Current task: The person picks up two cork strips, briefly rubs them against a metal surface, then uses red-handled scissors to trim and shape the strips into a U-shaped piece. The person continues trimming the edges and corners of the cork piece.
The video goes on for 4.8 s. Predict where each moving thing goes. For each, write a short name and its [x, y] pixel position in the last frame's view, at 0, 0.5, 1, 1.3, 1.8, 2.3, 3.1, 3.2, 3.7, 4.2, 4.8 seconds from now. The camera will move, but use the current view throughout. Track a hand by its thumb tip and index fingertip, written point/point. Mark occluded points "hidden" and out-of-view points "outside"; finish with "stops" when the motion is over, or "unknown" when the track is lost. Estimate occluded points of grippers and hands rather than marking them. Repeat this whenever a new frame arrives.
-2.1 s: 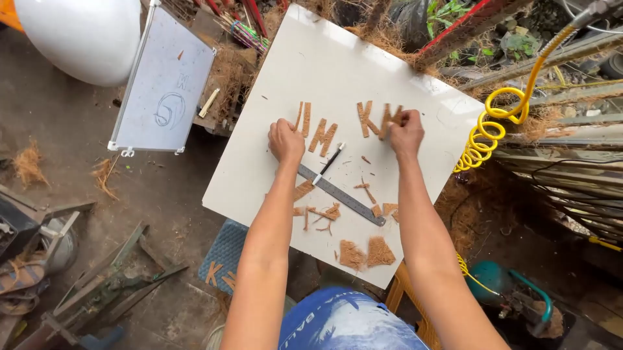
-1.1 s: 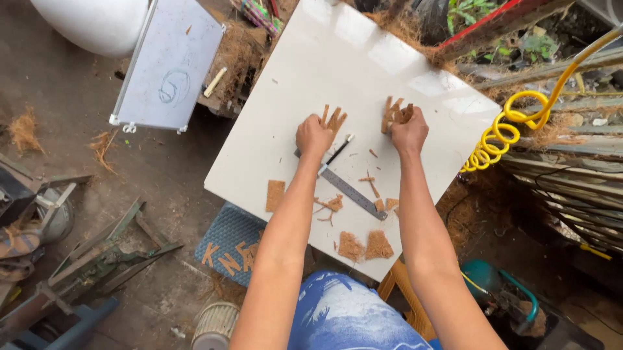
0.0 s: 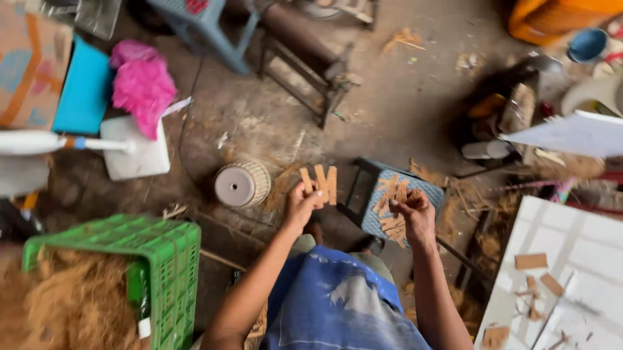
U-shaped cork piece: [312, 182] [255, 135] [240, 54] [235, 23] outside outside [257, 11] [255, 14] [254, 32] [250, 35] [226, 19]
M-shaped cork piece: [326, 186] [273, 140] [257, 63] [250, 32] [248, 8] [249, 3] [271, 15] [269, 20] [270, 40] [268, 44] [263, 13]
bunch of cork letters K and M: [399, 194] [326, 130] [289, 36] [274, 8] outside outside stops
left hand: [323, 191]/[320, 185] [264, 142]/[259, 137] [244, 61]/[241, 57] [239, 31]/[236, 26] [238, 5]/[237, 4] [241, 5]/[239, 3] [260, 19]/[254, 12] [257, 22]/[251, 14] [253, 41]/[250, 31] [247, 42]/[249, 35] [222, 27]/[223, 21]
right hand: [393, 202]/[402, 197] [321, 139]/[326, 135] [275, 38]/[282, 37] [262, 8]/[268, 6] outside outside [267, 19]/[267, 17] [262, 24]/[263, 22] [255, 40]/[255, 38] [252, 41]/[250, 40] [251, 12]/[251, 13]

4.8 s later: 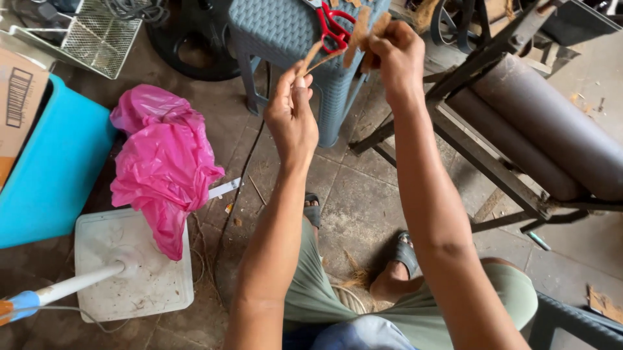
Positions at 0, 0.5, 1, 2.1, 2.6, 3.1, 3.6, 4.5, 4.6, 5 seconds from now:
U-shaped cork piece: [315, 58] [368, 86] [450, 142] [491, 160] [497, 154] [502, 154] [507, 152] [496, 142] [495, 141] [510, 149]
M-shaped cork piece: [366, 37] [333, 19] stops
roller press crank handle: [536, 239] [536, 239] [536, 239] [536, 239] [536, 239] [527, 250] [555, 271] outside outside [571, 279]
left hand: [300, 82]/[301, 65] [348, 89]/[342, 64] [433, 142]/[415, 114] [479, 171]/[472, 160] [487, 164]/[482, 158] [493, 160]/[489, 157] [497, 159]/[495, 156] [489, 160]/[488, 152] [487, 159]/[485, 150] [502, 153]/[496, 144]
right hand: [370, 37]/[371, 39] [384, 104]/[387, 92] [475, 170]/[476, 147] [525, 192]/[515, 187] [538, 254]/[545, 248] [511, 241]/[522, 249] [542, 253]/[543, 273] outside outside [560, 264]/[566, 280]

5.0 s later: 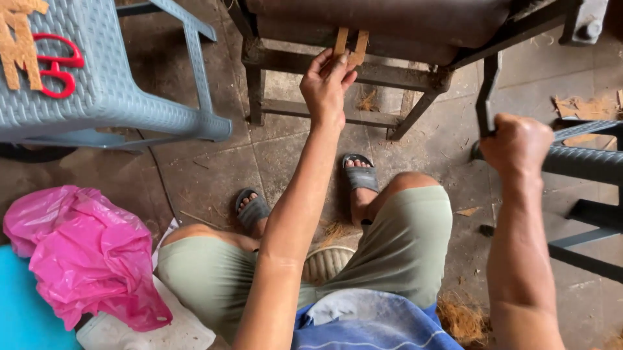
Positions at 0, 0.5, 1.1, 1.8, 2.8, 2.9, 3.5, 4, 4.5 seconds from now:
U-shaped cork piece: [350, 49] [350, 52] [349, 55] hidden hidden hidden [349, 59] [359, 107] [368, 159]
roller press crank handle: [500, 135] [486, 135] [471, 135] [577, 74] [576, 58] [554, 71] [459, 124] [452, 121] [452, 121]
left hand: [345, 60]/[336, 51] [337, 61]/[334, 52] [343, 64]/[335, 54] [337, 70]/[337, 61] [337, 53]/[339, 47] [337, 55]/[339, 49] [348, 77]/[344, 68] [350, 123]/[353, 117] [381, 193]/[372, 160]
right hand: [485, 125]/[496, 139] [553, 57]/[558, 87] [464, 126]/[469, 138] [539, 87]/[546, 99] [537, 86]/[550, 107] [527, 87]/[544, 110] [460, 119]/[457, 133] [431, 140]/[431, 121] [387, 182]/[383, 179]

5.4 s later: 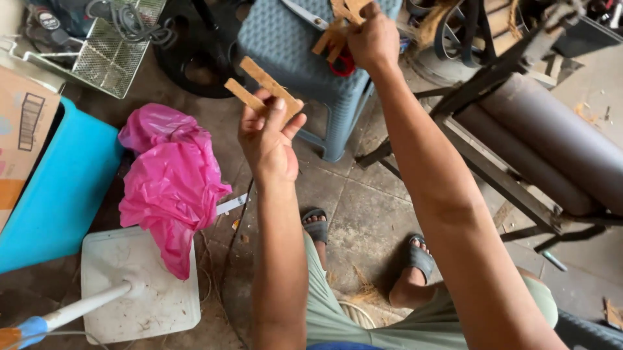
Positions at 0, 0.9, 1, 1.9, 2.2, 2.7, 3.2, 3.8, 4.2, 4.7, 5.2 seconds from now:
U-shaped cork piece: [265, 90] [271, 89] [268, 91] [453, 169] [461, 172] [460, 168] [450, 167] [421, 156] [425, 157] [425, 160] [432, 171]
M-shaped cork piece: [333, 38] [341, 14] [341, 14] hidden hidden hidden hidden hidden hidden hidden hidden
red-handled scissors: [326, 31] [328, 31] [328, 36] [465, 245] [462, 241] [454, 228] [458, 228] [438, 232] [438, 230] [436, 230] [475, 219]
left hand: [280, 100]/[271, 90] [286, 103]/[269, 84] [284, 105]/[277, 91] [461, 189]/[456, 170] [473, 192]/[470, 175] [469, 187]/[465, 172] [455, 185]/[453, 171] [432, 173]/[426, 161] [435, 175]/[427, 164] [436, 176]/[427, 170] [443, 187]/[433, 170]
right hand: [359, 27]/[364, 14] [351, 62]/[348, 39] [350, 67]/[348, 44] [451, 287]/[449, 244] [447, 282]/[449, 242] [435, 264]/[441, 232] [443, 269]/[443, 232] [428, 273]/[427, 236] [427, 271]/[428, 236] [423, 270]/[426, 237] [447, 253]/[461, 225]

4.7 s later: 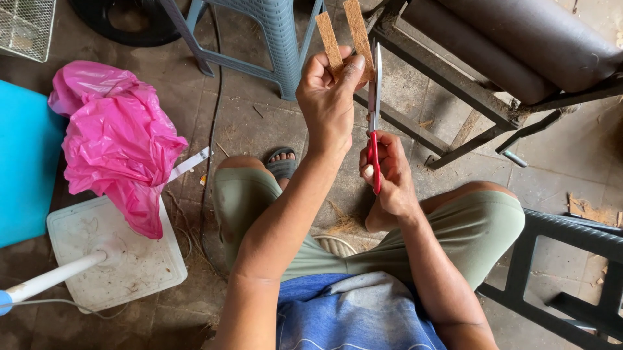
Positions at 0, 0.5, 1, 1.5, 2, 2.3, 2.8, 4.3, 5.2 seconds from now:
U-shaped cork piece: [346, 43] [359, 58] [379, 97] [362, 83] [337, 66] [335, 65] [335, 67] stops
red-handled scissors: [373, 125] [409, 104] [457, 48] [449, 74] [379, 113] [377, 112] [378, 113] [394, 120] [391, 120]
left hand: [360, 60]/[351, 55] [373, 75]/[361, 58] [403, 100]/[385, 91] [384, 79]/[369, 81] [356, 60]/[343, 67] [352, 59]/[339, 69] [354, 61]/[341, 68] [358, 67]/[345, 75] [359, 70]/[346, 78]
right hand: [364, 169]/[368, 139] [386, 147]/[401, 117] [418, 94]/[440, 69] [410, 111]/[434, 86] [366, 158]/[375, 128] [366, 158]/[375, 127] [368, 158]/[378, 129] [394, 168]/[397, 136] [390, 168]/[394, 137]

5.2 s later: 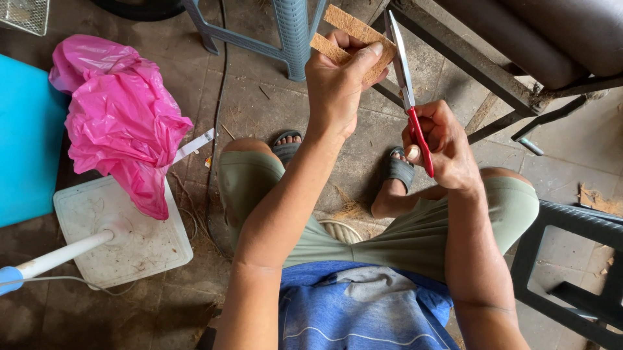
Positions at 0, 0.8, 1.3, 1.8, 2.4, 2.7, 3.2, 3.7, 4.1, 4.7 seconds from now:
U-shaped cork piece: [356, 46] [355, 45] [386, 68] [404, 113] [382, 69] [386, 74] stops
red-handled scissors: [409, 103] [408, 103] [450, 56] [444, 68] [415, 125] [403, 122] stops
left hand: [378, 48]/[364, 55] [379, 50]/[366, 56] [400, 69]/[394, 75] [417, 113]/[424, 74] [390, 55]/[384, 46] [394, 60]/[388, 51] [394, 58]/[383, 51] stops
right hand: [406, 154]/[411, 121] [402, 155]/[411, 123] [408, 96]/[438, 76] [428, 123]/[443, 84] [399, 167]/[407, 138] [388, 163]/[397, 136] [388, 166]/[396, 136] [384, 165]/[394, 138] [386, 164]/[397, 141] [384, 166]/[400, 145]

